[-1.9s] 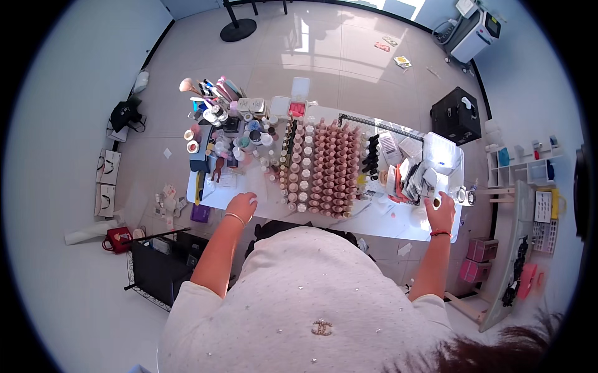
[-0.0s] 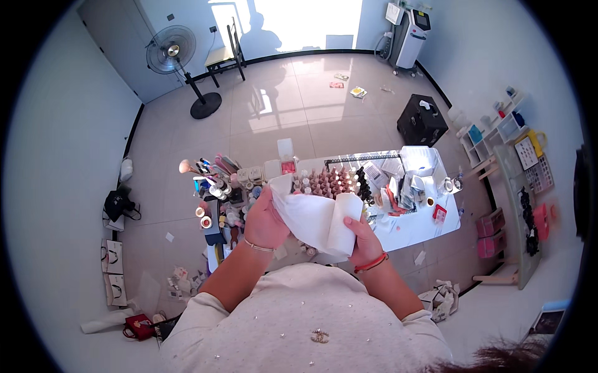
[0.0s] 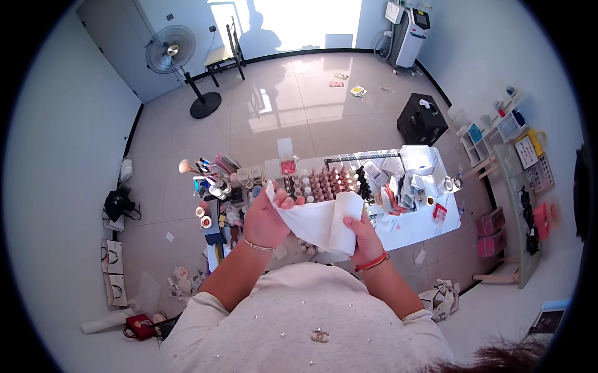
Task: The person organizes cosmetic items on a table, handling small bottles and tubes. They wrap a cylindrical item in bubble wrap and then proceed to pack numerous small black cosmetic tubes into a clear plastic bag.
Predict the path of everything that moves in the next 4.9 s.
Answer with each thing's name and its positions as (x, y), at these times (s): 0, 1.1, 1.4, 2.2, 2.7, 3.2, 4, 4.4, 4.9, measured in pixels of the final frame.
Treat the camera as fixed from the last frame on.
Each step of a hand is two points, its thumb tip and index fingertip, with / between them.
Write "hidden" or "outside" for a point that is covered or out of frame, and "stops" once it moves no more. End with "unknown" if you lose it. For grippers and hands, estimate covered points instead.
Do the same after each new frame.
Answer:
white tissue roll: (345, 224) (434, 216) stops
white tissue sheet: (303, 218) (233, 217) (238, 221) (310, 199) (295, 356) hidden hidden hidden hidden
left hand: (269, 186)/(276, 181) (207, 210)/(210, 202) (214, 212)/(215, 205) (286, 228)/(285, 196) (233, 370)/(236, 369) outside outside/(270, 372) outside (260, 356)/(297, 348)
right hand: (345, 218)/(344, 198) (421, 220)/(437, 218) (426, 221)/(445, 225) (324, 210)/(319, 191) (375, 340)/(373, 352) (421, 348)/(384, 372) (382, 344)/(364, 361) (399, 355)/outside (402, 353)/outside

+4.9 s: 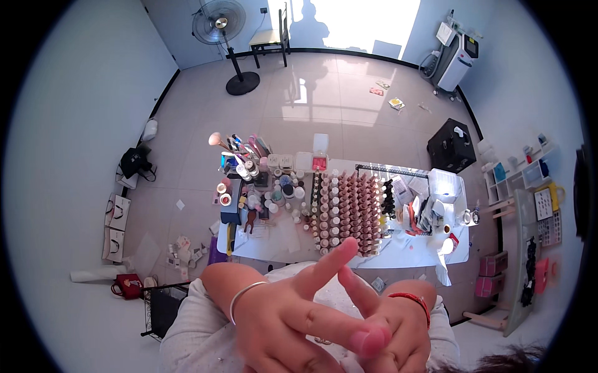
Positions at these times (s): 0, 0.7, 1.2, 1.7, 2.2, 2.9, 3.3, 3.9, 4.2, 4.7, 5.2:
white tissue sheet: hidden hidden (308, 230) (276, 233) hidden hidden hidden hidden hidden hidden hidden
left hand: (282, 356)/(328, 354) outside (306, 235)/(309, 215) (279, 236)/(276, 236) (280, 239)/(277, 231) (318, 257)/(311, 245) (316, 256)/(312, 242) (312, 254)/(309, 245) (305, 256)/(302, 242) (303, 258)/(300, 242) (300, 260)/(298, 249)
right hand: (414, 369)/outside outside (328, 259)/(315, 232) (382, 229)/(381, 228) (380, 249)/(383, 243) (374, 255)/(381, 242) (385, 257)/(392, 250) (374, 268)/(379, 260) (410, 259)/(416, 250) (437, 257)/(446, 244) (435, 258)/(448, 244)

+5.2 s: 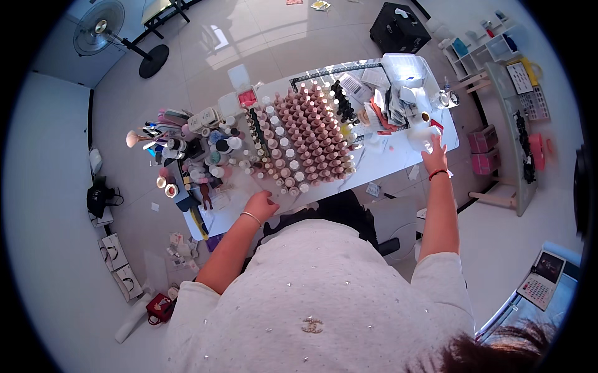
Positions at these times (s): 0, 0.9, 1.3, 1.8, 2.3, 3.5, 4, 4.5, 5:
clear box with pink contents: (407, 96) (407, 96) (407, 96) (407, 96) (397, 97) (386, 143) (263, 189) (214, 221) (226, 204)
small round clear jar: hidden hidden hidden hidden hidden (399, 101) (406, 92) (348, 128) (328, 145)
left hand: (277, 208)/(271, 196) (346, 177)/(332, 177) (390, 150)/(382, 144) (399, 158)/(390, 154) (406, 156)/(398, 152) (382, 158)/(369, 141) (258, 201)/(251, 187) (210, 225)/(209, 222) (224, 208)/(222, 206)
right hand: (424, 153)/(433, 134) (435, 142)/(436, 146) (444, 114)/(444, 110) (410, 105)/(413, 99) (398, 104)/(398, 100) (401, 103)/(399, 95) (402, 91)/(405, 86) (352, 129)/(357, 126) (335, 144)/(338, 141)

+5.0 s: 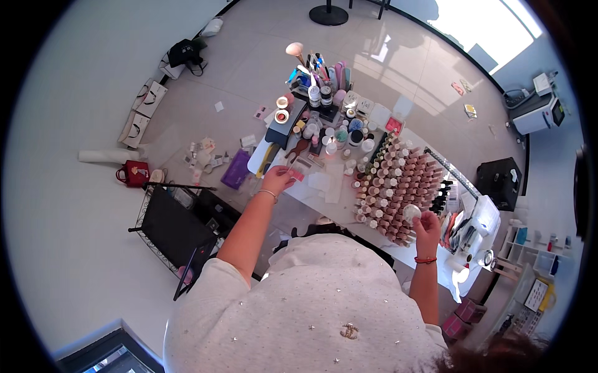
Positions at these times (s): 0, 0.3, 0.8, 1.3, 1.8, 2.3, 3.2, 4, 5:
clear box with pink contents: (298, 171) (302, 168) (302, 168) (302, 168) (306, 167) (298, 162) (299, 151) (298, 149) (300, 159)
small round clear jar: (411, 214) (410, 215) (412, 214) (409, 212) (412, 212) (415, 217) (410, 217) (409, 219) (385, 212)
brown handled brush: (298, 148) (298, 148) (300, 151) (270, 154) stops
left hand: (291, 171)/(290, 167) (290, 168)/(284, 162) (293, 155)/(287, 153) (263, 160)/(259, 160) (305, 176)/(301, 162) (292, 163)/(289, 156) (306, 174)/(289, 156) (298, 181)/(288, 157) (316, 180)/(310, 160)
right hand: (416, 217)/(419, 217) (415, 219)/(418, 219) (416, 218)/(420, 218) (414, 217)/(418, 215) (417, 217)/(420, 217) (419, 222)/(423, 221) (414, 222)/(418, 220) (413, 224)/(417, 222) (391, 218)/(394, 214)

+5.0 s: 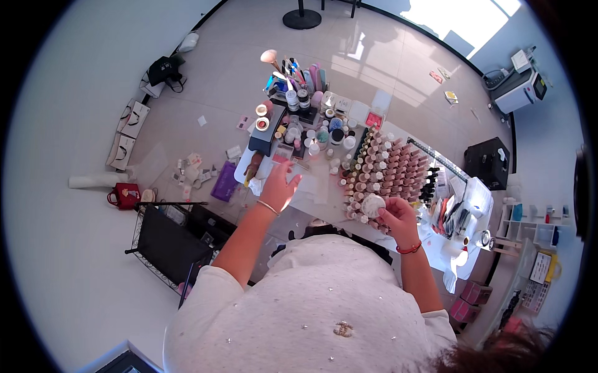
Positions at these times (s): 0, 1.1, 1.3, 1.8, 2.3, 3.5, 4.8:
small round clear jar: (373, 205) (283, 152) stops
left hand: (301, 182)/(293, 164) (272, 153)/(265, 155) (271, 156)/(267, 157) (290, 183)/(289, 180) (333, 197)/(332, 193) (293, 168)/(287, 164) (401, 210)/(406, 205)
right hand: (380, 210)/(383, 206) (424, 230)/(424, 227) (446, 234)/(446, 233) (466, 232)/(468, 229) (454, 218)/(456, 216) (429, 219)/(435, 199) (442, 257)/(450, 246)

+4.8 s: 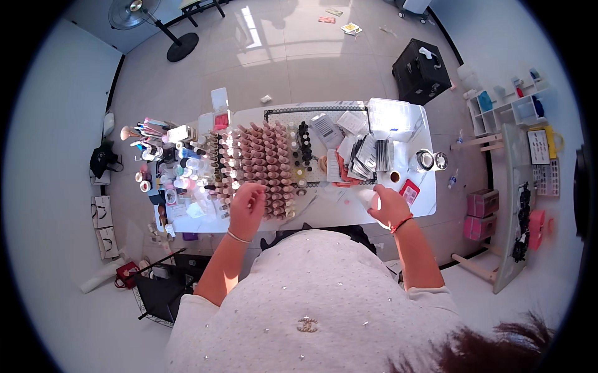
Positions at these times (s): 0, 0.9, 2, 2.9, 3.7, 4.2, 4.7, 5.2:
clear compartment box: (408, 194) (408, 195) (387, 170) (175, 212) stops
flat red square card: (409, 190) (409, 190) (404, 192) (410, 192) (425, 200) (424, 200) (419, 215) (412, 199)
left hand: (263, 195)/(263, 189) (340, 200)/(342, 194) (363, 184)/(362, 175) (179, 216)/(184, 214) (185, 211)/(189, 216) (196, 210)/(195, 212) (233, 201)/(229, 195) (271, 196)/(270, 191)
right hand: (371, 211)/(377, 193) (403, 210)/(410, 191) (408, 198)/(414, 183) (406, 203)/(416, 189) (432, 196)/(430, 203) (429, 203)/(425, 207) (422, 218)/(420, 219) (416, 200)/(416, 202)

